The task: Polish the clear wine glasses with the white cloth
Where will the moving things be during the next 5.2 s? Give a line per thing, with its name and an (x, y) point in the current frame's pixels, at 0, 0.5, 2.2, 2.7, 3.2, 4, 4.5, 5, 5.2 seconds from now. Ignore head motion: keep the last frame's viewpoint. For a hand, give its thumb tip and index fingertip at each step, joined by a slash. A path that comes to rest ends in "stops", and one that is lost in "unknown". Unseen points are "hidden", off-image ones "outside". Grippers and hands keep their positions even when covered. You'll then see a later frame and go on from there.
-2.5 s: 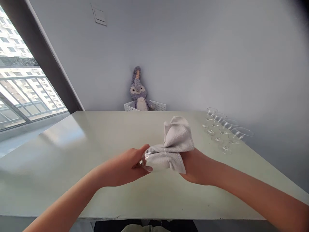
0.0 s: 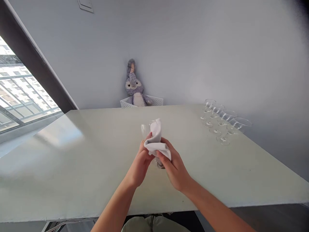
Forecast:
white cloth: (157, 143) (152, 159) (165, 164) (172, 161) (216, 222) outside (272, 220) (230, 195) (200, 183)
clear wine glass: (149, 135) (147, 140) (149, 142) (156, 142) (198, 131) (240, 137) (243, 138) stops
left hand: (150, 153)/(154, 135) (150, 139)/(147, 123) (150, 148)/(138, 126) (168, 151)/(157, 128) (219, 135)/(208, 110) (271, 143)/(248, 129) (270, 145)/(245, 128) (228, 184)/(224, 167) (196, 178)/(192, 161)
right hand: (159, 151)/(151, 142) (156, 159)/(159, 166) (168, 138)/(166, 146) (175, 139)/(167, 147) (206, 180)/(200, 192) (273, 218)/(255, 224) outside/(284, 199) (273, 169)/(236, 162) (239, 164)/(217, 157)

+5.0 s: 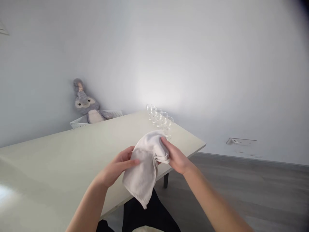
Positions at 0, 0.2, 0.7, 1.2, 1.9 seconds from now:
white cloth: (146, 164) (133, 167) (127, 169) (127, 171) (127, 167)
left hand: (139, 157)/(145, 148) (124, 164)/(129, 154) (110, 168)/(110, 161) (93, 175)/(94, 170) (114, 173)/(118, 167)
right hand: (162, 138)/(150, 142) (153, 143)/(146, 144) (145, 146)/(140, 149) (145, 149)/(143, 154) (144, 149)/(140, 151)

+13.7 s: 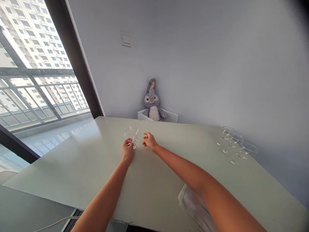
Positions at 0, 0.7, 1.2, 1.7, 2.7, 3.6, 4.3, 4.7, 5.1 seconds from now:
clear wine glass: (244, 152) (243, 152) (180, 152) (135, 151) (131, 146) (138, 142) stops
clear wine glass: (234, 143) (234, 143) (234, 143) (233, 143) (144, 136) stops
clear wine glass: (225, 135) (225, 135) (225, 135) (225, 135) (225, 135) (225, 136) (160, 149) (140, 156) (136, 148)
left hand: (132, 140)/(131, 140) (159, 153)/(158, 147) (183, 156)/(182, 155) (141, 155)/(138, 153) (134, 148)/(132, 147) (141, 149)/(138, 145) (151, 160)/(147, 152) (143, 156)/(140, 153) (142, 151)/(138, 148)
right hand: (143, 136)/(143, 135) (232, 153)/(232, 155) (185, 160)/(185, 158) (226, 143)/(226, 143) (140, 138)/(140, 137) (226, 136)/(227, 136) (155, 154)/(155, 152) (150, 167)/(144, 162) (209, 199)/(202, 199)

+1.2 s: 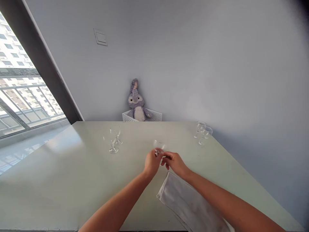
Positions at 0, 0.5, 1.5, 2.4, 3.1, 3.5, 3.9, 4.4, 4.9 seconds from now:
white cloth: (188, 205) (188, 205) (188, 205) (188, 205) (188, 205) (188, 205) (188, 205) (179, 194) hidden
clear wine glass: (159, 150) (115, 155) (111, 150) (119, 145) stops
clear wine glass: (205, 135) (206, 136) (126, 138) stops
clear wine glass: (200, 130) (200, 130) (200, 130) (200, 130) (141, 149) (121, 160) (116, 151) (118, 149) (138, 155)
left hand: (163, 153)/(163, 152) (122, 158)/(120, 157) (115, 152)/(114, 151) (123, 152)/(120, 148) (132, 161)/(128, 155) (123, 158)/(122, 156) (123, 153)/(120, 152) (124, 152)/(115, 146) (144, 161)/(134, 147)
right hand: (165, 157)/(165, 155) (201, 136)/(201, 136) (122, 140)/(123, 140) (200, 130)/(202, 130) (136, 155)/(136, 153) (130, 169)/(125, 165) (184, 189)/(179, 190) (176, 196)/(168, 190) unknown

